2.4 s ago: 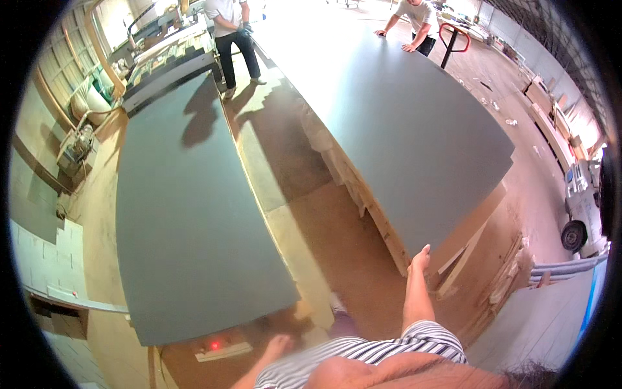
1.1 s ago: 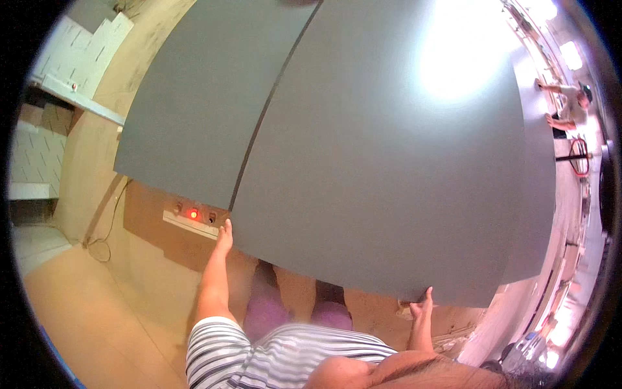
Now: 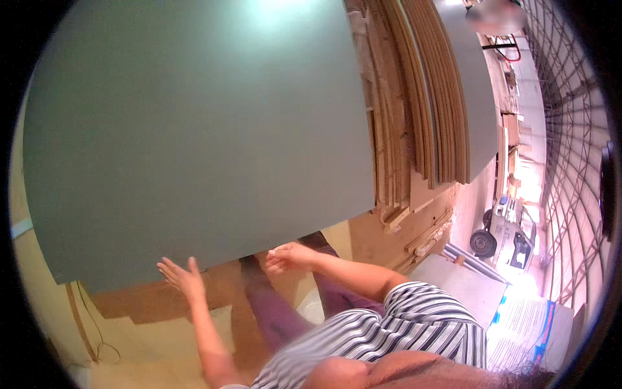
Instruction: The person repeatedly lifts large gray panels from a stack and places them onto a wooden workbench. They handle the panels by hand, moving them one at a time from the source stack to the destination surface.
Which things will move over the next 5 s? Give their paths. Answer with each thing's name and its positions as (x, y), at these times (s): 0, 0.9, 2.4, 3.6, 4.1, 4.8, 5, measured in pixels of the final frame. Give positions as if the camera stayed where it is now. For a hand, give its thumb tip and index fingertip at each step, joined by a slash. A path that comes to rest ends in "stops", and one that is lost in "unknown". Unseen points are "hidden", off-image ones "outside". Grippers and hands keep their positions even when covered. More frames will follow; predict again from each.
large gray panel: (209, 107) (251, 146) (325, 147) (316, 91) stops
large gray panel: (476, 97) (476, 97) (476, 97) (479, 129) (488, 128) (507, 172) (494, 158)
left hand: (189, 259)/(162, 258) (213, 238)/(180, 243) (211, 244)/(190, 250) (333, 268)/(324, 264) (358, 247)/(351, 246) (368, 241)/(362, 237) (339, 239)/(330, 235)
right hand: (273, 245)/(268, 250) (369, 177)/(369, 173) (352, 190)/(353, 185) (449, 202)/(438, 205) (439, 208)/(430, 213) (395, 228)/(381, 232) (438, 209)/(425, 204)

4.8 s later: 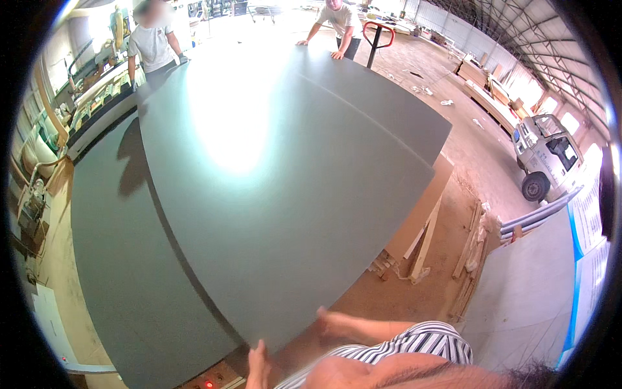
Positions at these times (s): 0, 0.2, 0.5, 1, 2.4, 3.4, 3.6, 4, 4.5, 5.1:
large gray panel: (267, 165) (268, 167) (264, 171) (212, 207) (180, 261) (162, 289) (149, 301) (161, 302) (152, 294) (205, 257)
left hand: (265, 338)/(269, 336) (240, 344)/(248, 341) (245, 342)/(255, 340) (229, 360)/(241, 364) (251, 361)/(232, 365) (199, 357)/(184, 363) (187, 363)/(174, 368) unknown
right hand: (327, 308)/(320, 318) (383, 247)/(374, 251) (388, 230)/(388, 237) (370, 253)/(364, 257) (308, 284)/(311, 285) (295, 267)/(300, 261) (277, 281)/(283, 277) (268, 288)/(271, 287) (271, 290)/(279, 284) (287, 317)/(282, 301)

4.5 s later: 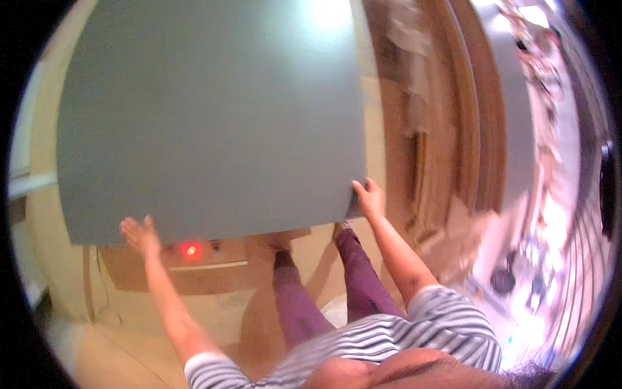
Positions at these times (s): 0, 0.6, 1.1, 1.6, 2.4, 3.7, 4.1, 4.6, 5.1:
large gray panel: (209, 102) (393, 109) (410, 109) (433, 60) (433, 60) (433, 60) (433, 60) hidden hidden
large gray panel: (515, 117) (515, 117) (515, 117) (515, 152) (531, 136) (456, 95) (372, 93) (309, 117) (263, 107)
left hand: (145, 222)/(124, 223) (287, 219)/(263, 190) (306, 207)/(283, 179) (295, 275)/(284, 262) (387, 243)/(380, 240) (275, 237)/(269, 238) (221, 252)/(223, 255) (187, 257)/(163, 255) (243, 227)/(202, 229)
right hand: (353, 182)/(360, 179) (344, 221)/(350, 199) (357, 224)/(358, 208) (474, 226)/(464, 228) (464, 228)/(454, 224) (450, 219)/(440, 216) (423, 232)/(412, 228) (333, 240)/(322, 240) (401, 187)/(411, 182)

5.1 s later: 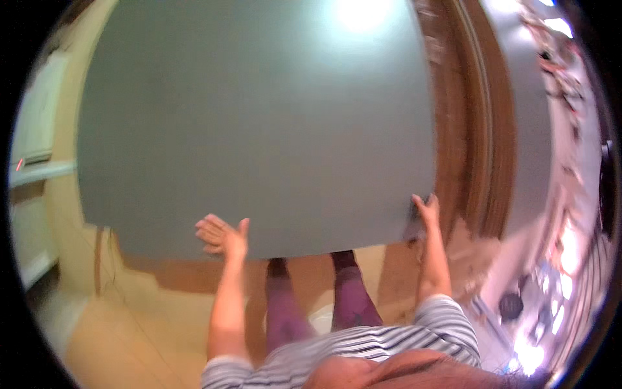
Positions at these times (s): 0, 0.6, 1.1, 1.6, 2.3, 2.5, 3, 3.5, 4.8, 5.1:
large gray panel: (258, 107) (255, 112) (262, 125) (293, 134) (293, 128) (283, 115) (292, 95) (259, 61) stops
large gray panel: (525, 126) (525, 126) (525, 126) (525, 126) (525, 126) (525, 126) (525, 126) (533, 206) (510, 164) (462, 147)
left hand: (246, 220)/(208, 217) (224, 209)/(189, 204) (236, 212)/(202, 209) (251, 217)/(224, 223) (245, 216)/(221, 220) (241, 216)/(217, 218) (272, 234)/(257, 228) (362, 279)/(354, 272) (329, 238)/(320, 236) (301, 243)/(292, 245)
right hand: (418, 198)/(431, 193) (401, 204)/(412, 195) (404, 204)/(411, 194) (399, 216)/(405, 206) (402, 216)/(404, 210) (398, 217)/(401, 211) (402, 218)/(398, 213) (495, 241)/(486, 244) (485, 238)/(475, 234) (470, 241)/(462, 239)

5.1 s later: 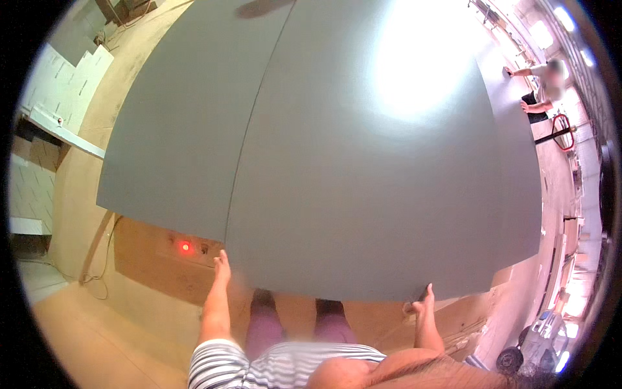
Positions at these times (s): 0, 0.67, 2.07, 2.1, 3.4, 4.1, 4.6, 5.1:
large gray panel: (364, 136) (265, 124) (221, 138) (219, 139) (266, 70) stops
left hand: (225, 251)/(222, 256) (230, 265)/(206, 249) (189, 214)/(166, 206) (188, 214)/(165, 205) (233, 286)/(231, 272) (255, 297)/(251, 294) (265, 299)/(261, 298) (271, 296)/(268, 296)
right hand: (432, 283)/(422, 282) (305, 281)/(302, 285) (349, 233)/(351, 232) (348, 233)/(350, 231) (425, 289)/(415, 289) (469, 283)/(459, 283) (456, 270)/(445, 269) (449, 266)/(438, 264)

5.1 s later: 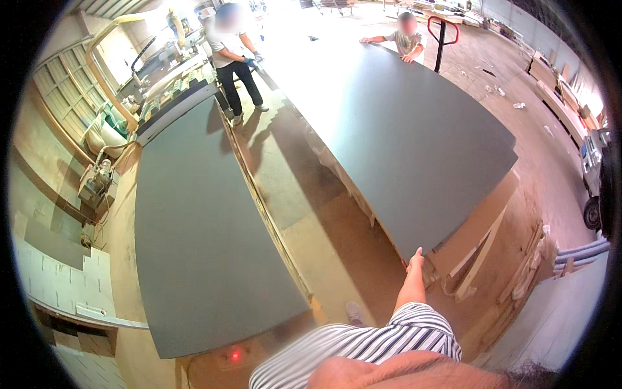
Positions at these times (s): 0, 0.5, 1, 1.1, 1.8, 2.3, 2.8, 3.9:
large gray panel: (398, 122) (397, 126) (367, 144) (346, 157) (311, 188) (278, 224) (235, 261) (230, 268)
left hand: (289, 355)/(290, 357) (288, 363)/(291, 365) (313, 321)/(317, 322) (325, 313)/(330, 314) (279, 332)/(282, 332) (252, 347)/(259, 351) (234, 363)/(220, 366) (260, 329)/(239, 331)
right hand: (423, 246)/(416, 252) (427, 249)/(421, 255) (396, 286)/(390, 291) (380, 297)/(372, 302) (427, 256)/(425, 261) (393, 286)/(390, 290) (323, 327)/(325, 333) (365, 262)/(374, 255)

